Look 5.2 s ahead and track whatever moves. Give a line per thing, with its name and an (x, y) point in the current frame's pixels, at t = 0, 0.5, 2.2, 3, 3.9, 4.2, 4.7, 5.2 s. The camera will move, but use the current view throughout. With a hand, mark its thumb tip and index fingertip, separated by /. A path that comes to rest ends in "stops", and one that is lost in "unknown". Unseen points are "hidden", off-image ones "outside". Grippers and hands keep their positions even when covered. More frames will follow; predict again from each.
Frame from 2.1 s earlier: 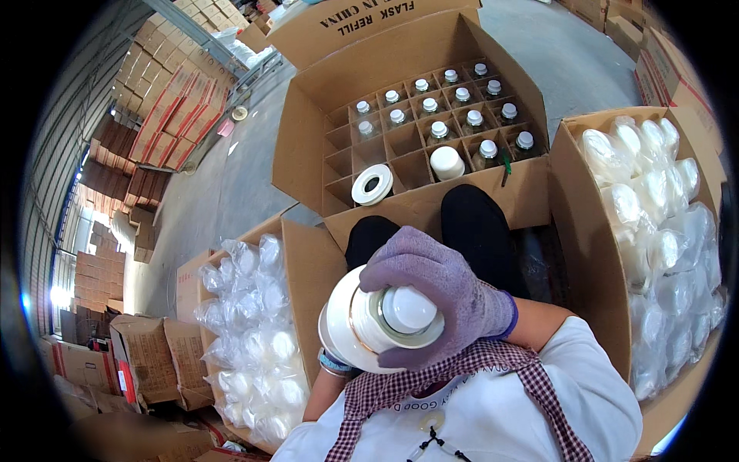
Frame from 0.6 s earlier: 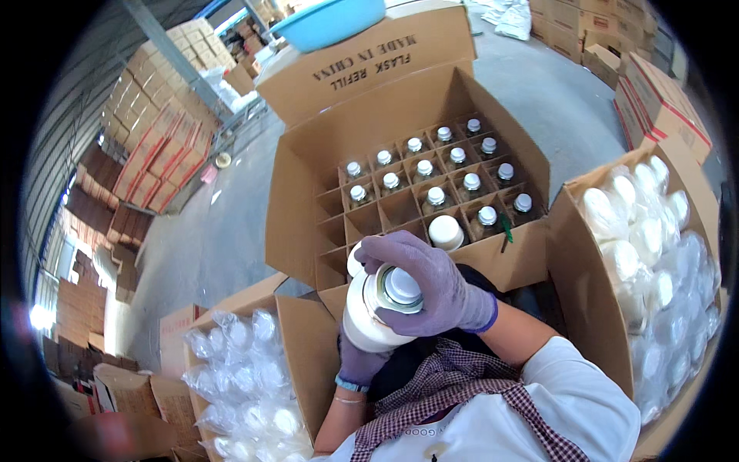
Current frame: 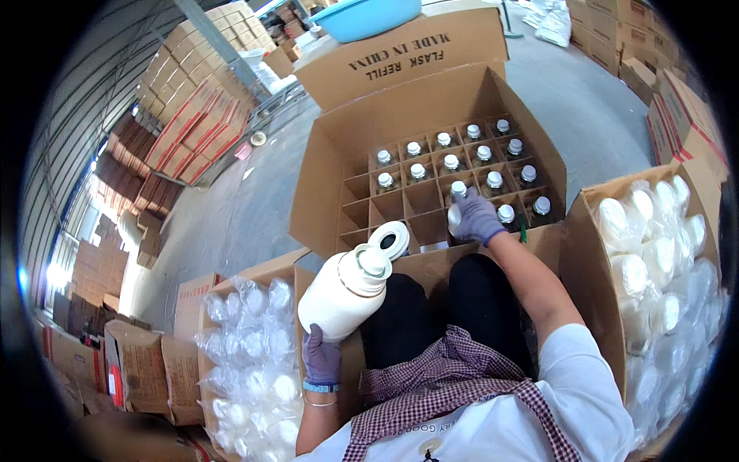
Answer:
white thermos flask with handle: (342, 295) (373, 302) (431, 335) (431, 335) (430, 306) (426, 314) (419, 311) (427, 374)
white cup lid: (460, 219) (442, 295) (438, 361) (438, 361) (439, 359) (435, 362) (427, 362) hidden
white ring base with black center: (389, 240) (389, 240) (394, 288) (421, 253) (423, 259) (415, 271) (407, 271) (417, 380)
left hand: (311, 326)/(318, 307) (357, 349)/(341, 324) (367, 300)/(397, 270) (432, 305)/(443, 274) (413, 267)/(424, 254) (402, 281)/(418, 272) (392, 281)/(390, 277) (447, 314)/(470, 301)
right hand: (458, 224)/(459, 199) (440, 264)/(426, 299) (403, 313)/(395, 261) (413, 280)/(408, 234) (446, 256)/(435, 251) (442, 269)/(434, 266) (457, 277)/(435, 279) (445, 424)/(384, 414)

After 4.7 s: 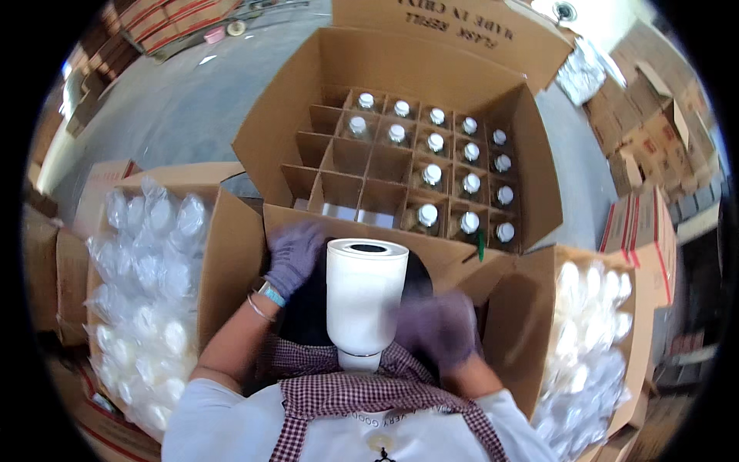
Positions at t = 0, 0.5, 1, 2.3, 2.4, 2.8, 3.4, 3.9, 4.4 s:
white thermos flask with handle: (365, 300) (361, 379) (363, 373) (392, 363) (384, 364) (365, 330) stops
white cup lid: (359, 362) hidden hidden hidden hidden (356, 249) (377, 259) stops
white ring base with black center: (367, 248) (353, 387) (382, 388) (431, 360) (426, 367) (370, 372) (365, 373) stops
clear plastic bag: hidden hidden hidden (553, 362) (553, 362) (549, 349) (514, 174) (372, 147) (362, 210)
left hand: (332, 242)/(328, 235) (394, 313)/(417, 305) (348, 361)/(375, 322) (370, 408)/(390, 359) (373, 396)/(386, 355) (365, 355)/(361, 343) (460, 362)/(469, 269) (342, 153)/(357, 149) (350, 259)/(336, 255)
right hand: (423, 280)/(394, 269) (376, 439)/(315, 423) (392, 402)/(343, 353) (422, 352)/(428, 356) (416, 359)/(416, 362) (564, 357)/(572, 350) (602, 92)/(579, 59) (377, 203)/(402, 156) (402, 269)/(401, 256)

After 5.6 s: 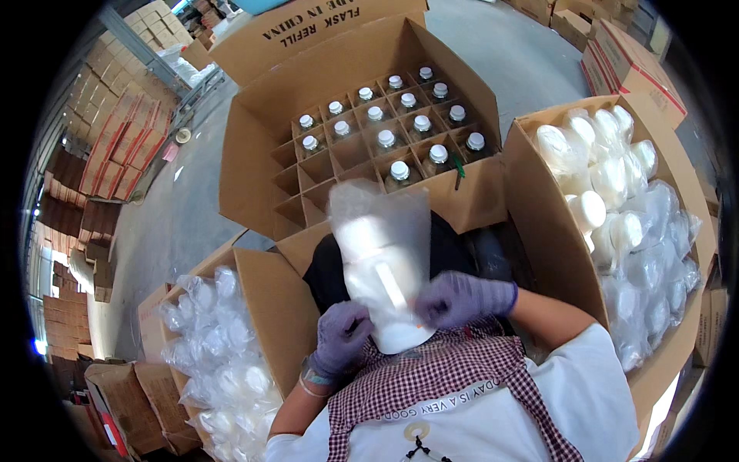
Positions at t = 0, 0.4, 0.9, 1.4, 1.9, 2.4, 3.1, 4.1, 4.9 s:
white thermos flask with handle: (386, 295) (394, 295) (529, 260) (615, 247) (613, 237) (602, 248) stops
white thermos flask with handle: (584, 229) (584, 229) (584, 229) (584, 229) (584, 229) (584, 229) (584, 229) (343, 256) (309, 241)
white cup lid: (363, 237) (372, 232) (599, 213) (647, 237) (628, 239) (605, 242) stops
white cup lid: (589, 210) (589, 210) (589, 210) (589, 210) (589, 210) (589, 210) (624, 155) (478, 180) (391, 172)
clear plastic bag: (381, 254) (371, 274) (542, 253) (621, 250) (615, 232) (602, 248) stops
left hand: (374, 324)/(370, 317) (376, 361)/(376, 357) (429, 340)/(435, 303) (432, 331)/(437, 295) (429, 328)/(433, 294) (426, 325)/(432, 293) (427, 310)/(430, 280) (285, 273)/(300, 257) (258, 273)/(283, 255)
right hand: (431, 320)/(433, 315) (366, 268)/(403, 254) (561, 273)/(567, 230) (616, 300)/(637, 270) (623, 269)/(631, 257) (599, 302)/(609, 298) (612, 162)/(614, 136) (505, 163)/(452, 149) (395, 254)/(361, 213)

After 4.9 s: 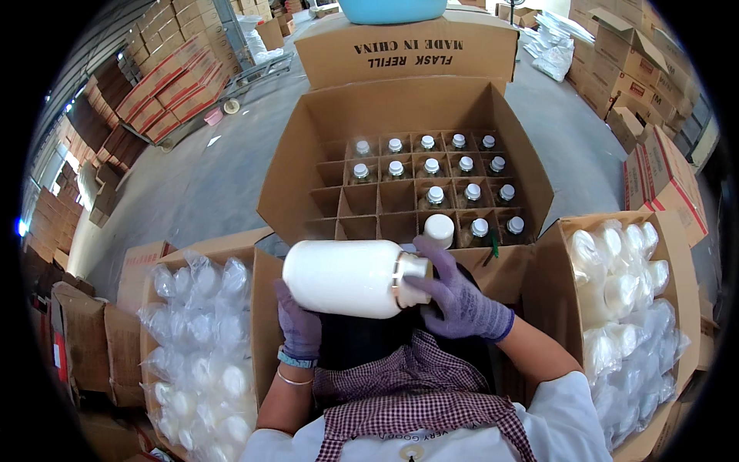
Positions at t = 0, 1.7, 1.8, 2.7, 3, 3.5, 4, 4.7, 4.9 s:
white thermos flask with handle: (346, 278) (447, 221) (448, 220) (416, 328) (402, 343) (378, 369) (378, 382) (379, 351) (359, 324)
glass flask refill with white cap: (360, 172) (356, 177) (355, 177) (348, 355) (349, 366) (415, 371) (412, 369) (420, 330) (368, 304)
left hand: (278, 286)/(306, 275) (364, 185)/(348, 168) (363, 187)/(349, 170) (349, 368)/(337, 310) (376, 378)/(363, 350) (391, 372)/(387, 324) (381, 385)/(372, 339) (379, 367)/(373, 326) (311, 340)/(327, 319)
right hand: (419, 312)/(406, 269) (458, 261)/(486, 230) (458, 258)/(486, 229) (467, 284)/(458, 259) (449, 305)/(449, 285) (398, 396)/(407, 334) (387, 406)/(405, 348) (397, 368)/(400, 313) (364, 311)/(353, 261)

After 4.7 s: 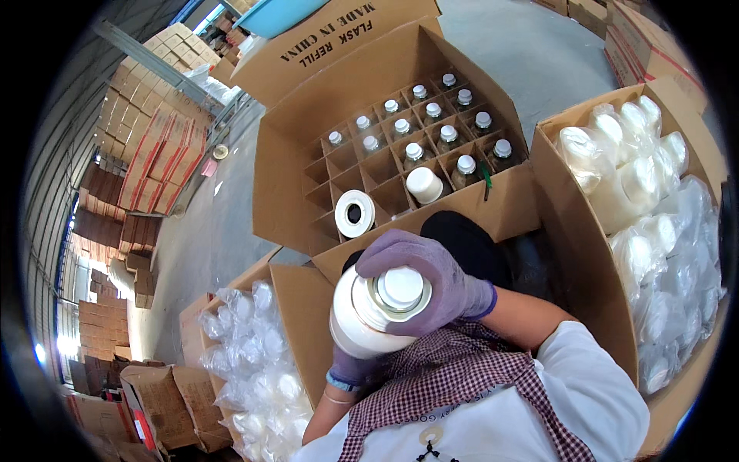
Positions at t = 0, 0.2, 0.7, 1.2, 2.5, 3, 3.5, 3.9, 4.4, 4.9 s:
white thermos flask with handle: (367, 318) (353, 299) (306, 282) (323, 290) (402, 291) (402, 291) (402, 291) (402, 291) (402, 272) (402, 274)
white cup lid: (424, 185) (424, 185) (394, 171) (408, 280) (425, 325) stops
white ring base with black center: (354, 214) (354, 214) (354, 214) (354, 214) (342, 233) (365, 233) (342, 222) (347, 217) (388, 228) (385, 235)
glass flask refill with white cap: (401, 288) (359, 280) (323, 241) hidden hidden hidden hidden hidden hidden hidden
left hand: (403, 334)/(384, 297) (334, 328)/(348, 304) (296, 323)/(297, 300) (305, 332)/(286, 309) (364, 266)/(336, 234) (395, 273)/(350, 230) (326, 229)/(344, 196) (358, 248)/(341, 218) (381, 245)/(382, 227) (367, 242)/(378, 237)
right hand: (385, 330)/(361, 276) (354, 284)/(331, 244) (405, 193)/(400, 152) (402, 246)/(401, 290) (354, 252)/(341, 207) (358, 236)/(350, 209) (352, 214)/(340, 189) (351, 210)/(339, 199) (399, 225)/(386, 211) (396, 234)/(389, 232)

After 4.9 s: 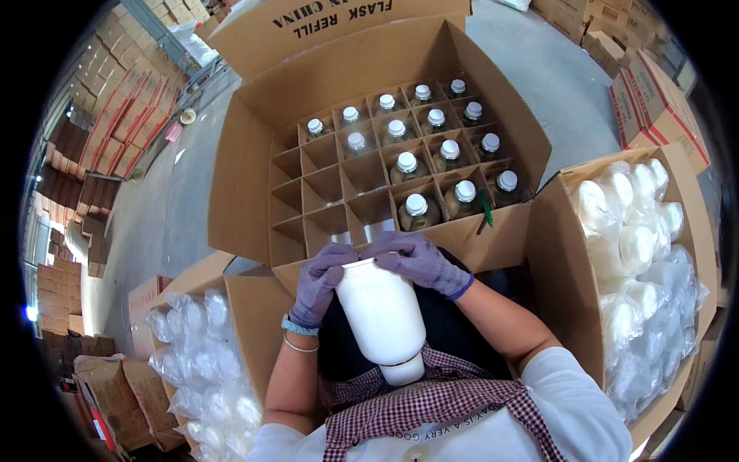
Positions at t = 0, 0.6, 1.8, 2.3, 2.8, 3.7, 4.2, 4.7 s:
white thermos flask with handle: (382, 312) (394, 325) (408, 355) (407, 367) (388, 342) (416, 375) (428, 359) (364, 341)
white cup lid: (403, 370) (408, 376) (384, 401) (382, 396) (380, 392) hidden hidden (272, 313)
white ring base with black center: (367, 263) (373, 274) (417, 298) (417, 319) (393, 300) (433, 367) (455, 327) (422, 339)
small green tool: (486, 211) (486, 211) (486, 211) (486, 211) (482, 255) (446, 414) (454, 337) (484, 186)
left hand: (347, 272)/(358, 262) (376, 299)/(375, 276) (379, 362)/(361, 320) (385, 383)/(368, 337) (368, 372)/(352, 332) (387, 362)/(409, 330) (402, 382)/(396, 340) (346, 357)/(332, 366)
right hand: (380, 264)/(371, 258) (383, 261)/(369, 267) (404, 343)/(389, 292) (391, 358)/(372, 318) (430, 237)/(433, 217) (458, 410)/(449, 410) (459, 347)/(476, 335) (482, 193)/(486, 185)

